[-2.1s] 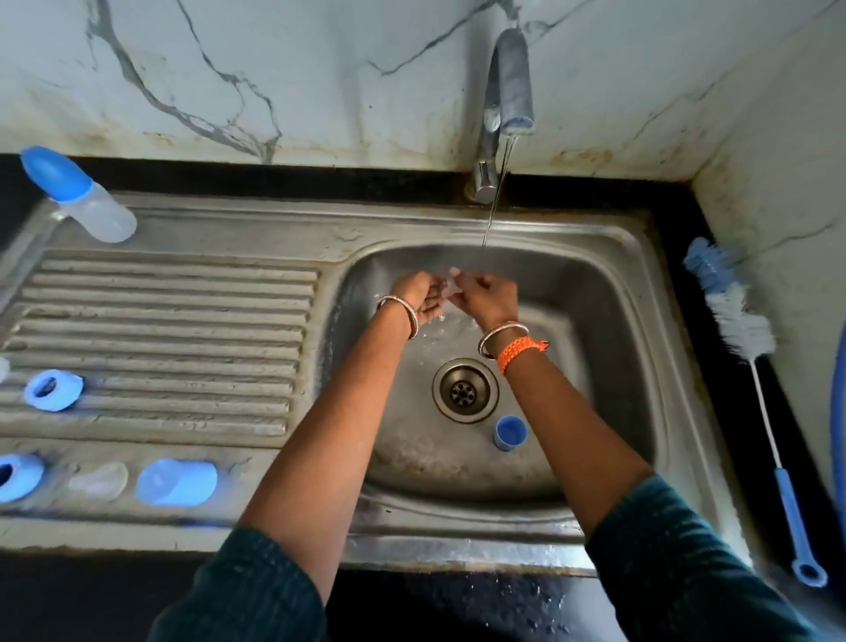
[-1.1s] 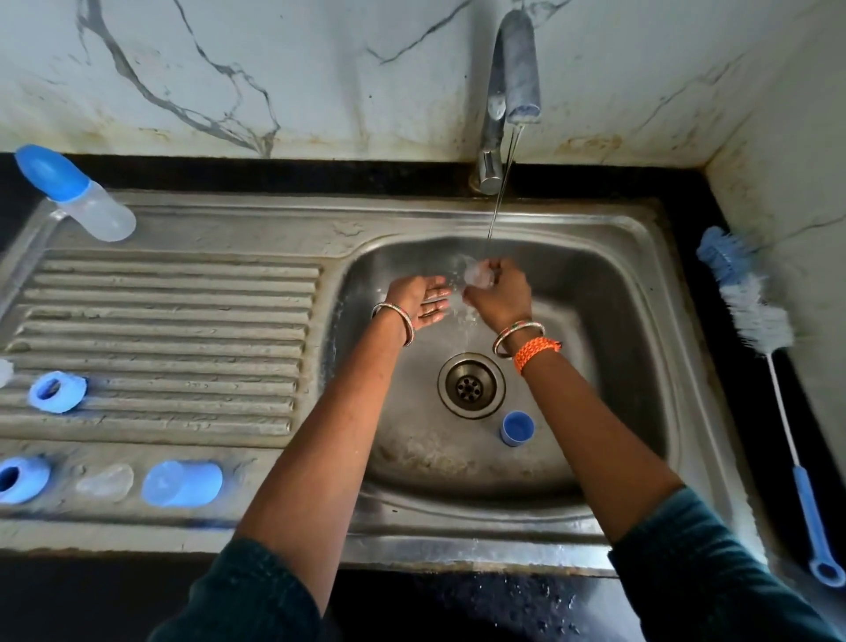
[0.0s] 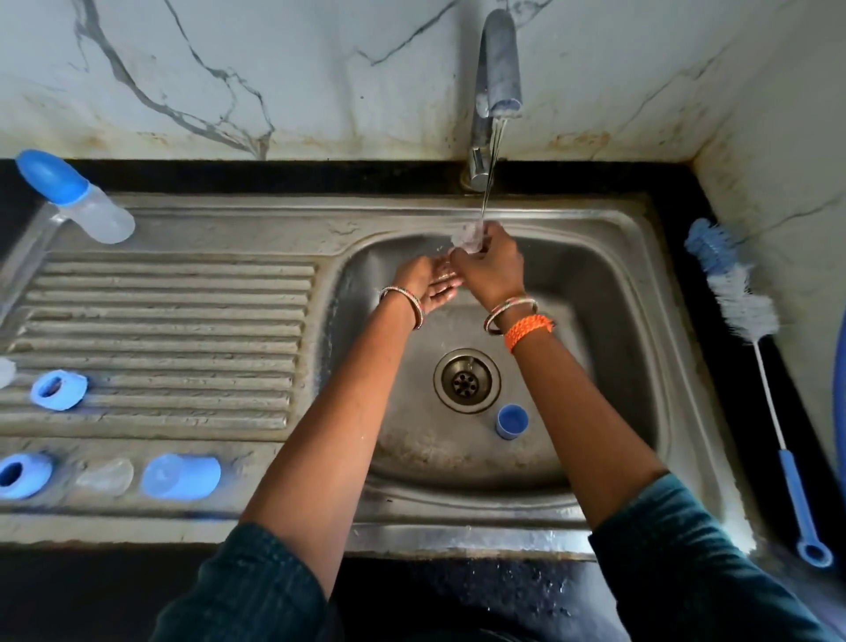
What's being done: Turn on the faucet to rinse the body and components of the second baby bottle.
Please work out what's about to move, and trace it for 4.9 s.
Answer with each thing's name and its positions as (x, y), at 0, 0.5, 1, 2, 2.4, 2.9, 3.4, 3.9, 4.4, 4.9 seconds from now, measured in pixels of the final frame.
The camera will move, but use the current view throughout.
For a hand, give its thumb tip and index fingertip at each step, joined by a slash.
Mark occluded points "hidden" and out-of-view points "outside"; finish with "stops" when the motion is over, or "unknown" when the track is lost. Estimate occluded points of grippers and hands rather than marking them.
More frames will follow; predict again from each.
clear bottle nipple: (469, 238) (473, 229) (479, 242) (471, 235) (476, 227) (484, 217) (482, 250) (480, 205) (404, 290) (117, 385)
left hand: (443, 265)/(452, 267) (458, 230)/(458, 243) (459, 234)/(471, 230) (418, 210)/(484, 235) (468, 230)/(476, 238) (458, 207)/(460, 209) (444, 258)/(458, 253) (421, 262)/(438, 261) (288, 276)/(298, 273) (29, 363)/(27, 354)
right hand: (455, 246)/(464, 239) (477, 217)/(453, 235) (478, 261)/(494, 222) (480, 249)/(480, 233) (469, 234)/(468, 252) (484, 232)/(481, 206) (471, 271)/(504, 233) (460, 221)/(476, 210) (400, 285)/(408, 273) (132, 389)/(102, 319)

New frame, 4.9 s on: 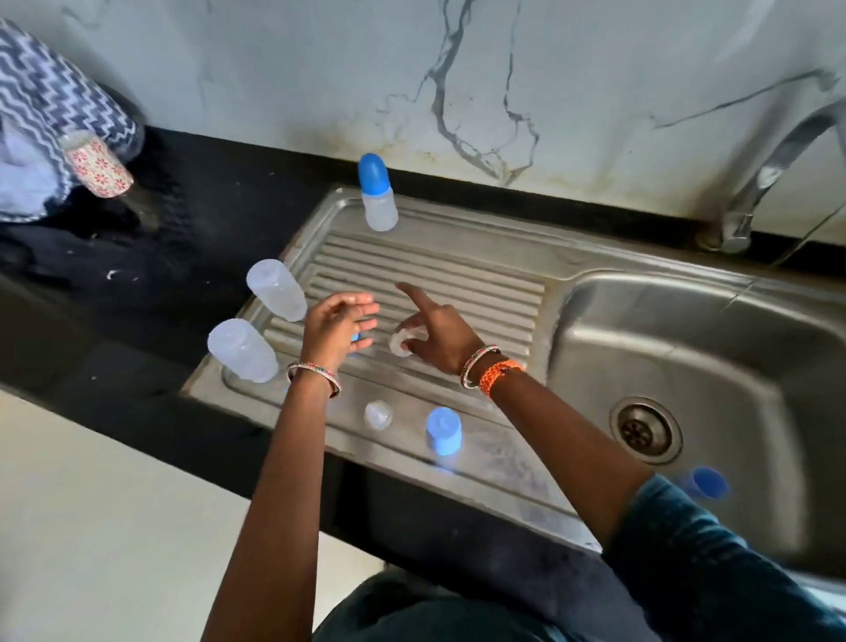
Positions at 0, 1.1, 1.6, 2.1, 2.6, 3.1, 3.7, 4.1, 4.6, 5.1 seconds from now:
light blue bottle cap: (707, 482) (705, 418) (762, 281) (796, 260) (787, 268) (753, 259) (763, 273) (769, 256) (771, 265) (731, 285)
left hand: (361, 307)/(371, 300) (687, 387)/(695, 369) (740, 250)/(760, 262) (791, 246)/(780, 260) (735, 253)/(761, 248) (720, 240)/(734, 261) (730, 257)/(756, 287) (789, 247)/(738, 242) (742, 271)/(728, 263) (698, 272)/(724, 281)
right hand: (406, 348)/(399, 287) (691, 424)/(706, 408) (777, 232)/(724, 275) (749, 279)/(761, 268) (777, 251)/(790, 247) (752, 256)/(745, 264) (764, 237)/(753, 273) (762, 242)/(744, 254) (783, 244)/(765, 247) (733, 316)/(710, 295)

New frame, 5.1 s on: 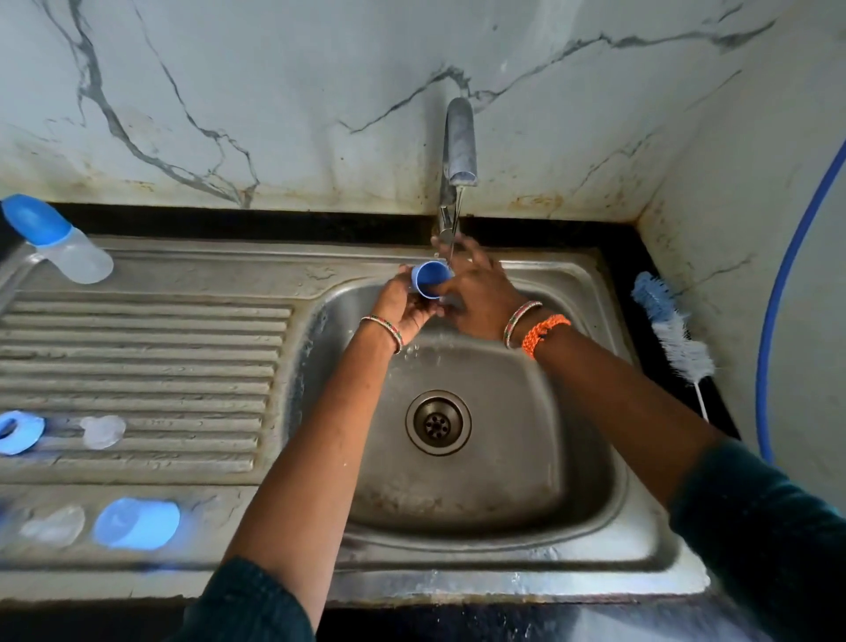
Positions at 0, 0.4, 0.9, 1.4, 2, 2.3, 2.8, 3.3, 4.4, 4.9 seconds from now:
light blue bottle cap: (431, 278) (433, 276) (433, 269) (435, 289) (444, 276) (437, 306) (435, 279) (436, 317) (433, 299) (455, 271)
left hand: (413, 269)/(430, 275) (438, 276)/(438, 277) (416, 271)/(443, 273) (408, 279)/(437, 287) (418, 279)/(444, 294) (396, 317)/(405, 315) (403, 317)/(416, 315) (402, 320)/(421, 321) (396, 334)/(415, 332) (413, 295)/(427, 279)
right hand: (447, 305)/(428, 289) (415, 289)/(428, 294) (431, 293)/(441, 283) (430, 309)/(442, 302) (438, 287)/(456, 249) (425, 325)/(438, 306) (443, 268)/(413, 281) (426, 317)/(442, 301) (425, 303)/(437, 278) (463, 264)/(432, 275)

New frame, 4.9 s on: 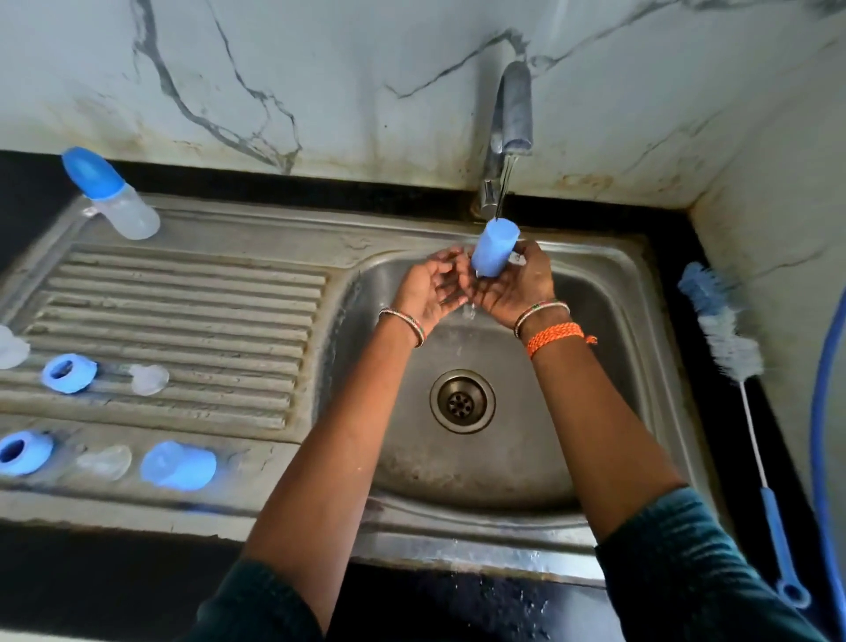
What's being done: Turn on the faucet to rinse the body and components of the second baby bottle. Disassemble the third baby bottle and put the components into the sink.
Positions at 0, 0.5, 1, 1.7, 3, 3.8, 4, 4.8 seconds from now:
light blue bottle cap: (496, 248) (399, 307) (198, 382) hidden (208, 391) stops
left hand: (450, 269)/(466, 254) (396, 309)/(393, 291) (177, 379)/(177, 374) (262, 342)/(255, 327) (339, 298)/(339, 303) (473, 292)/(480, 291) (449, 264)/(463, 261) (326, 311)/(327, 276)
right hand: (505, 241)/(472, 251) (409, 288)/(406, 292) (193, 373)/(194, 369) (334, 326)/(327, 320) (447, 281)/(442, 294) (481, 218)/(492, 205) (525, 247)/(534, 230) (361, 334)/(360, 339)

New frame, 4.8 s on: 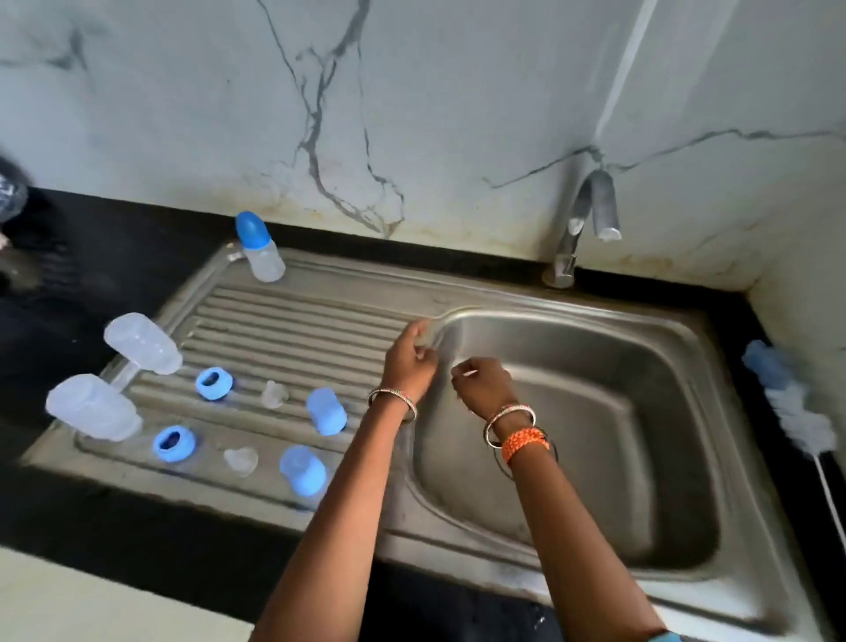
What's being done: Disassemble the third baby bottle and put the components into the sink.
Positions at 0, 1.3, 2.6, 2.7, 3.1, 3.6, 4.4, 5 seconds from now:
clear printed baby bottle body: (264, 261) (429, 320) (527, 413) (529, 417) (538, 427) (544, 422) (612, 379) (589, 388)
darker blue domed bottle cap: (251, 228) (472, 329) (590, 440) (585, 461) (589, 500) stops
blue bottle collar ring: hidden hidden (544, 383) (546, 391) (553, 402) (563, 397) hidden hidden
clear bottle nipple: hidden hidden (560, 372) (562, 380) (569, 392) (583, 388) (670, 311) (640, 329)
left hand: (426, 352)/(428, 323) (448, 347)/(438, 298) (522, 383)/(526, 409) (524, 388)/(526, 410) (532, 399)/(531, 418) (534, 392)/(533, 397) (546, 323)/(566, 328) (527, 333)/(562, 375)
right hand: (455, 374)/(451, 378) (480, 298)/(473, 333) (577, 460)/(594, 442) (584, 490)/(598, 468) (610, 520)/(599, 509) (598, 399)/(596, 405) (607, 296)/(627, 330) (594, 314)/(596, 346)

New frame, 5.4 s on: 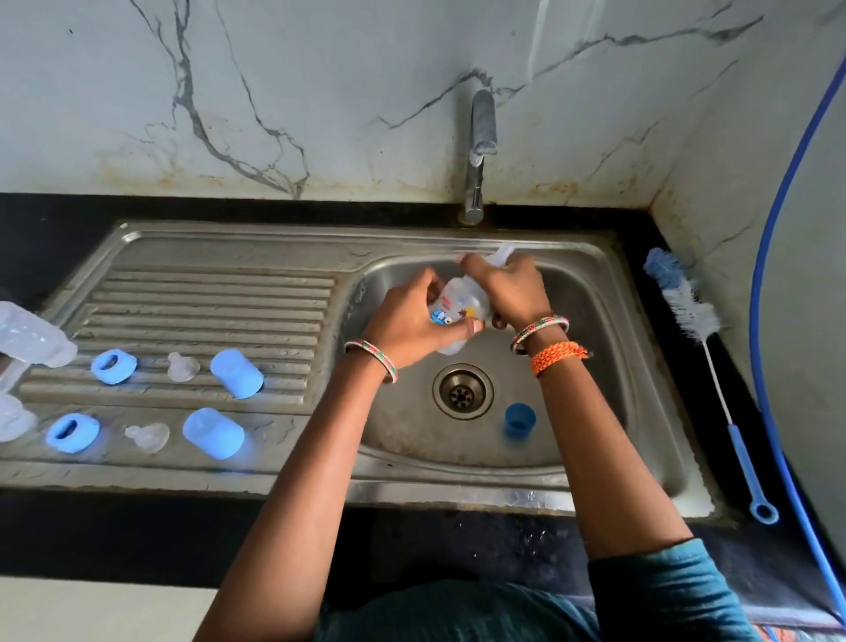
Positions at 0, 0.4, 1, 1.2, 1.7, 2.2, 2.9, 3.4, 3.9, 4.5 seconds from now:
clear printed baby bottle body: (457, 308) (418, 382) (410, 406) (409, 414) stops
blue bottle collar ring: hidden (459, 349) (474, 337) (465, 333) (451, 246) (457, 263) (465, 244) (467, 229) (456, 259) (470, 314)
clear bottle nipple: (501, 255) (464, 323) (490, 336) (484, 332) (475, 245) (462, 265) (468, 239) (475, 231) (457, 258) (435, 306)
left hand: (481, 325)/(447, 301) (422, 410)/(418, 388) (396, 425)/(406, 396) (385, 423)/(398, 401) (459, 249)/(464, 242) (462, 261)/(461, 257) (469, 245)/(472, 241) (475, 220)/(467, 227) (439, 262)/(450, 239) (432, 305)/(429, 297)
right hand: (462, 255)/(471, 281) (435, 335)/(440, 342) (468, 344)/(472, 332) (460, 343)/(464, 327) (450, 266)/(456, 234) (472, 261)/(466, 235) (463, 240)/(469, 219) (473, 229)/(482, 211) (451, 254)/(461, 233) (477, 317)/(476, 317)

